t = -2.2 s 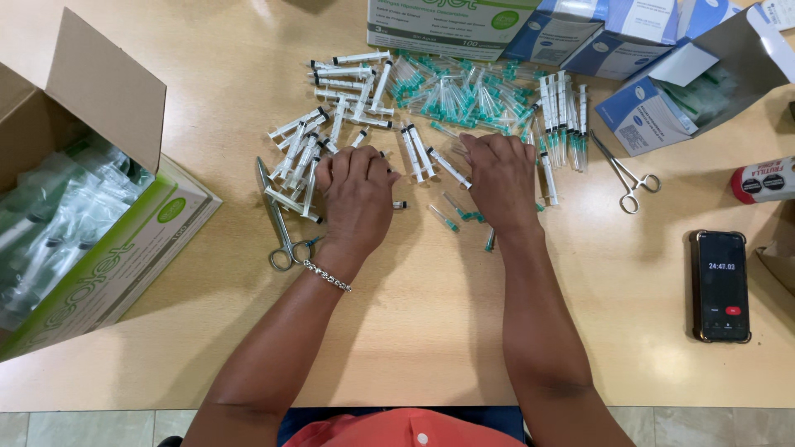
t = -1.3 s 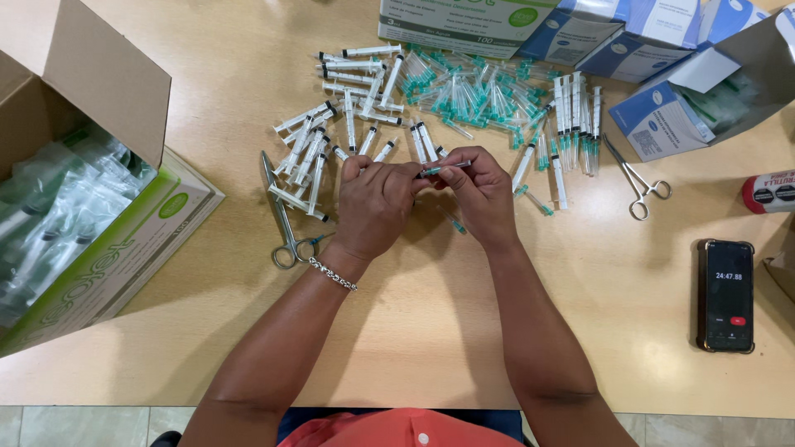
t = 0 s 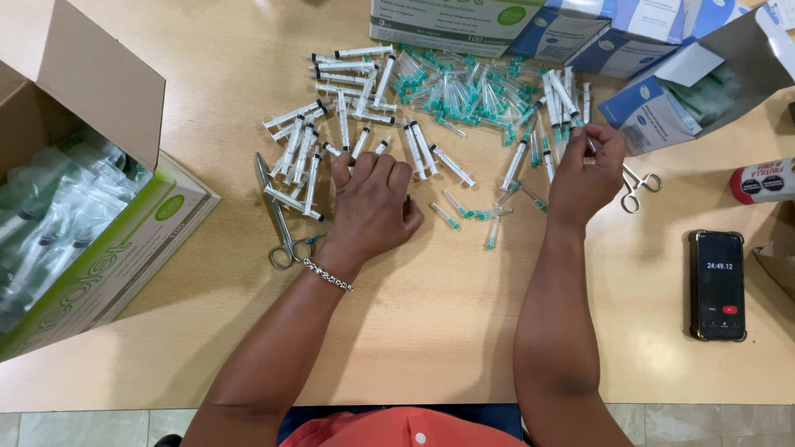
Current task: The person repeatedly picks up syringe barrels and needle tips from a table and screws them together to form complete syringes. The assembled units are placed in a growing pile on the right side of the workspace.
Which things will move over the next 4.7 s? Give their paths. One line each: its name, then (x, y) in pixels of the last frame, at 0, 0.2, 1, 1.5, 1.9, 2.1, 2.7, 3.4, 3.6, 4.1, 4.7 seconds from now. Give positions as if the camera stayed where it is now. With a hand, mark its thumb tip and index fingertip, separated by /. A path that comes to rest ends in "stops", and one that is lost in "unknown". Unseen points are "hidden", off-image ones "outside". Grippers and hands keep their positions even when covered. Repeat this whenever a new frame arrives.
clear syringe barrel: hidden hidden (404, 173) (412, 174) (414, 173) (416, 177) (570, 77) hidden hidden hidden hidden
capped needle with green hub: hidden hidden (513, 151) (452, 161) (443, 169) (443, 173) (593, 125) hidden hidden hidden hidden
clear syringe barrel: (414, 149) (414, 149) (414, 149) (414, 149) (414, 149) (414, 149) (414, 149) (412, 151) (408, 153) (413, 159) (418, 168)
capped needle with green hub: hidden hidden hidden hidden hidden hidden hidden hidden hidden (494, 141) (469, 155)
left hand: (410, 203)/(402, 176) (411, 189)/(403, 179) (417, 174)/(406, 164) (419, 173)/(418, 162) (420, 175)/(418, 165) (424, 179)/(423, 168) (403, 168)/(411, 147) (411, 182)/(421, 171) (412, 191)/(417, 177) (400, 165)/(399, 155) (407, 171)/(409, 165)
right hand: (582, 132)/(589, 129) (541, 136)/(543, 133) (506, 145)/(505, 140) (459, 159)/(455, 157) (451, 166)/(446, 165) (446, 167)/(443, 168) (592, 129)/(597, 121) (484, 147)/(487, 144) (482, 142)/(489, 143) (491, 139)/(501, 137) (463, 152)/(471, 151)

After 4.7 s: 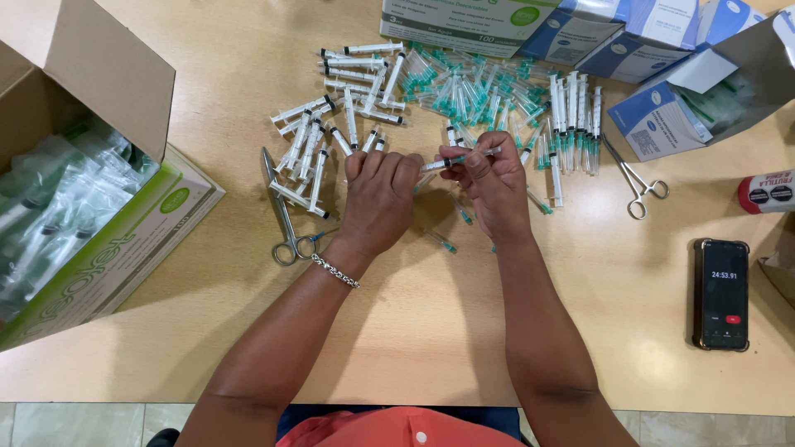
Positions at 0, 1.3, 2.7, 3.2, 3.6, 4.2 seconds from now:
clear syringe barrel: (464, 165) (464, 165) (463, 155) (435, 163) (444, 169) (588, 89)
capped needle with green hub: hidden (423, 183) (397, 165) (393, 157) (403, 162) (593, 132)
left hand: (415, 170)/(418, 163) (425, 186)/(416, 172) (412, 161)/(402, 161) (393, 153)/(396, 151) (403, 157)/(408, 159) (446, 195)/(465, 168)
right hand: (473, 152)/(481, 151) (563, 139)/(565, 138) (467, 161)/(465, 148) (440, 168)/(438, 155) (441, 170)/(439, 160) (591, 142)/(587, 134)

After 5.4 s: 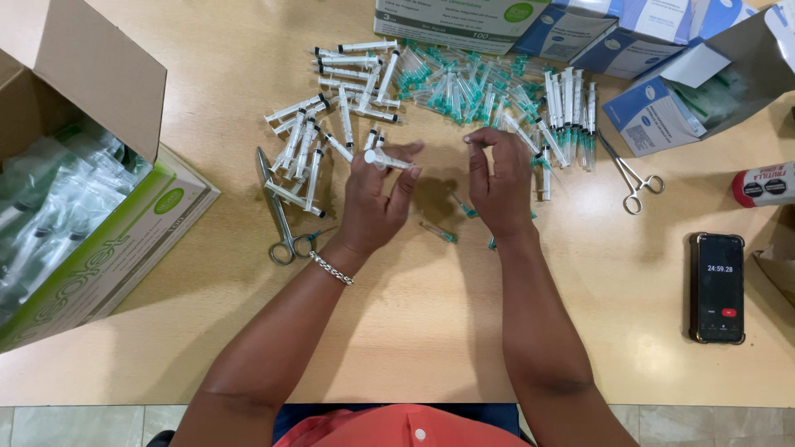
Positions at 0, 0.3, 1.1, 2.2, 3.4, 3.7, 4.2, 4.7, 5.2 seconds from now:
clear syringe barrel: (388, 160) (385, 154) (398, 167) (489, 176) hidden hidden hidden hidden hidden
capped needle with green hub: (472, 142) (468, 149) (452, 158) (467, 161) hidden hidden hidden hidden hidden
clear syringe barrel: hidden hidden hidden hidden hidden hidden (373, 143) (386, 144) (398, 152)
clear syringe barrel: hidden hidden hidden hidden hidden (393, 149) (429, 201) stops
clear syringe barrel: hidden hidden hidden hidden hidden (417, 162) (440, 202) stops
left hand: (414, 165)/(413, 162) (410, 165)/(376, 132) (417, 168)/(402, 167) (428, 176)/(432, 165) (381, 165)/(383, 134) (368, 174)/(368, 162) (381, 146)/(357, 120) (378, 141)/(380, 138) (388, 144)/(391, 145)
right hand: (476, 142)/(469, 137) (459, 152)/(467, 145) (460, 153)/(472, 150) (465, 158)/(468, 150) (501, 135)/(513, 133) (504, 139)/(515, 143) (492, 147)/(500, 147) (490, 149)/(497, 149) (485, 139)/(491, 127)

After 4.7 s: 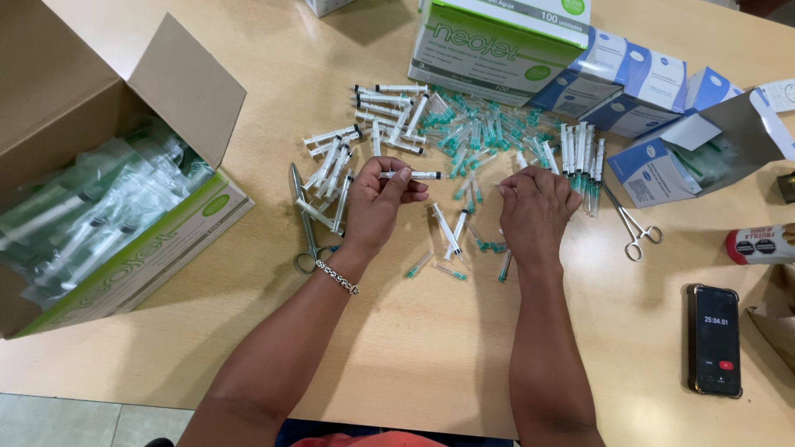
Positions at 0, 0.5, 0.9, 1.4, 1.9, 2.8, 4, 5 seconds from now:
clear syringe barrel: (410, 175) (420, 184) (421, 185) (426, 191) (549, 132) hidden hidden hidden
capped needle with green hub: hidden (499, 182) (477, 188) (476, 194) (584, 171) hidden hidden hidden
clear syringe barrel: (445, 228) (445, 228) (445, 228) (445, 228) (445, 228) (443, 187) (435, 197) hidden
capped needle with green hub: hidden hidden hidden hidden hidden (503, 182) (465, 199) hidden
left hand: (403, 172)/(405, 169) (412, 175)/(414, 177) (411, 176)/(415, 177) (423, 185)/(426, 182) (439, 219)/(456, 197) (426, 197)/(441, 181) (433, 198)/(437, 186) (482, 265)/(473, 241)
right hand: (503, 189)/(509, 190) (502, 179)/(508, 169) (481, 186)/(492, 185) (477, 192)/(492, 193) (588, 173)/(602, 182) (503, 180)/(504, 180) (471, 196)/(464, 200) (474, 197)/(485, 182)

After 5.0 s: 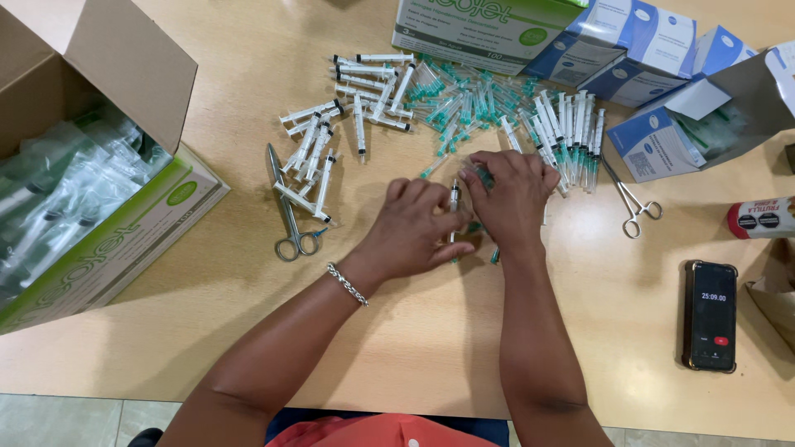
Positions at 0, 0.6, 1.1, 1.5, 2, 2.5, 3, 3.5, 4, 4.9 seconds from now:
clear syringe barrel: (453, 209) (440, 165) (454, 178) (454, 181) (453, 180) (430, 174) (454, 137) hidden hidden hidden
capped needle with green hub: hidden (509, 150) (505, 161) (506, 161) (501, 163) (476, 169) (508, 151) hidden hidden hidden
clear syringe barrel: (359, 124) (359, 124) (359, 124) (359, 124) (359, 124) (359, 124) (359, 124) (359, 124) (363, 122) (381, 131)
left hand: (472, 246)/(463, 221) (420, 189)/(436, 161) (427, 185)/(445, 173) (427, 186)/(446, 175) (424, 182)/(444, 176) (418, 165)/(420, 168) (417, 166)/(407, 142) (423, 179)/(422, 156) (388, 161)/(374, 134) (394, 152)/(395, 128)
right hand: (464, 174)/(475, 158) (504, 152)/(505, 144) (524, 148)/(525, 146) (524, 148)/(523, 148) (518, 150)/(518, 149) (482, 160)/(494, 163) (516, 148)/(532, 155) (477, 160)/(488, 152) (474, 159)/(480, 160) (470, 171)/(481, 172)

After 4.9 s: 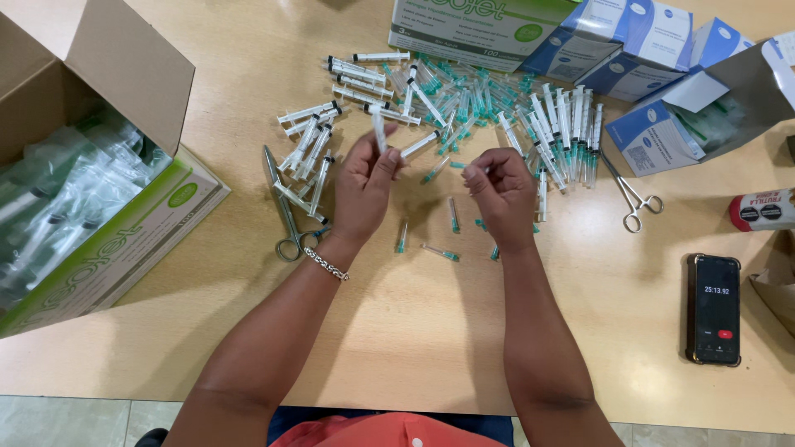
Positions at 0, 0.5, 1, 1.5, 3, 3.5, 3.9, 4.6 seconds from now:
capped needle with green hub: (467, 166) (419, 194) (416, 195) (416, 191) hidden hidden hidden hidden
left hand: (392, 150)/(393, 126) (389, 147)/(375, 111) (394, 148)/(366, 110) (396, 147)/(359, 110) (447, 202)/(459, 181) (428, 173)/(425, 150) (402, 163)/(404, 151) (392, 154)/(407, 150)
right hand: (468, 168)/(479, 169) (419, 202)/(434, 204) (416, 202)/(430, 206) (418, 200)/(432, 203) (550, 150)/(550, 142) (460, 163)/(452, 143) (470, 155)/(471, 149) (475, 160)/(455, 149)

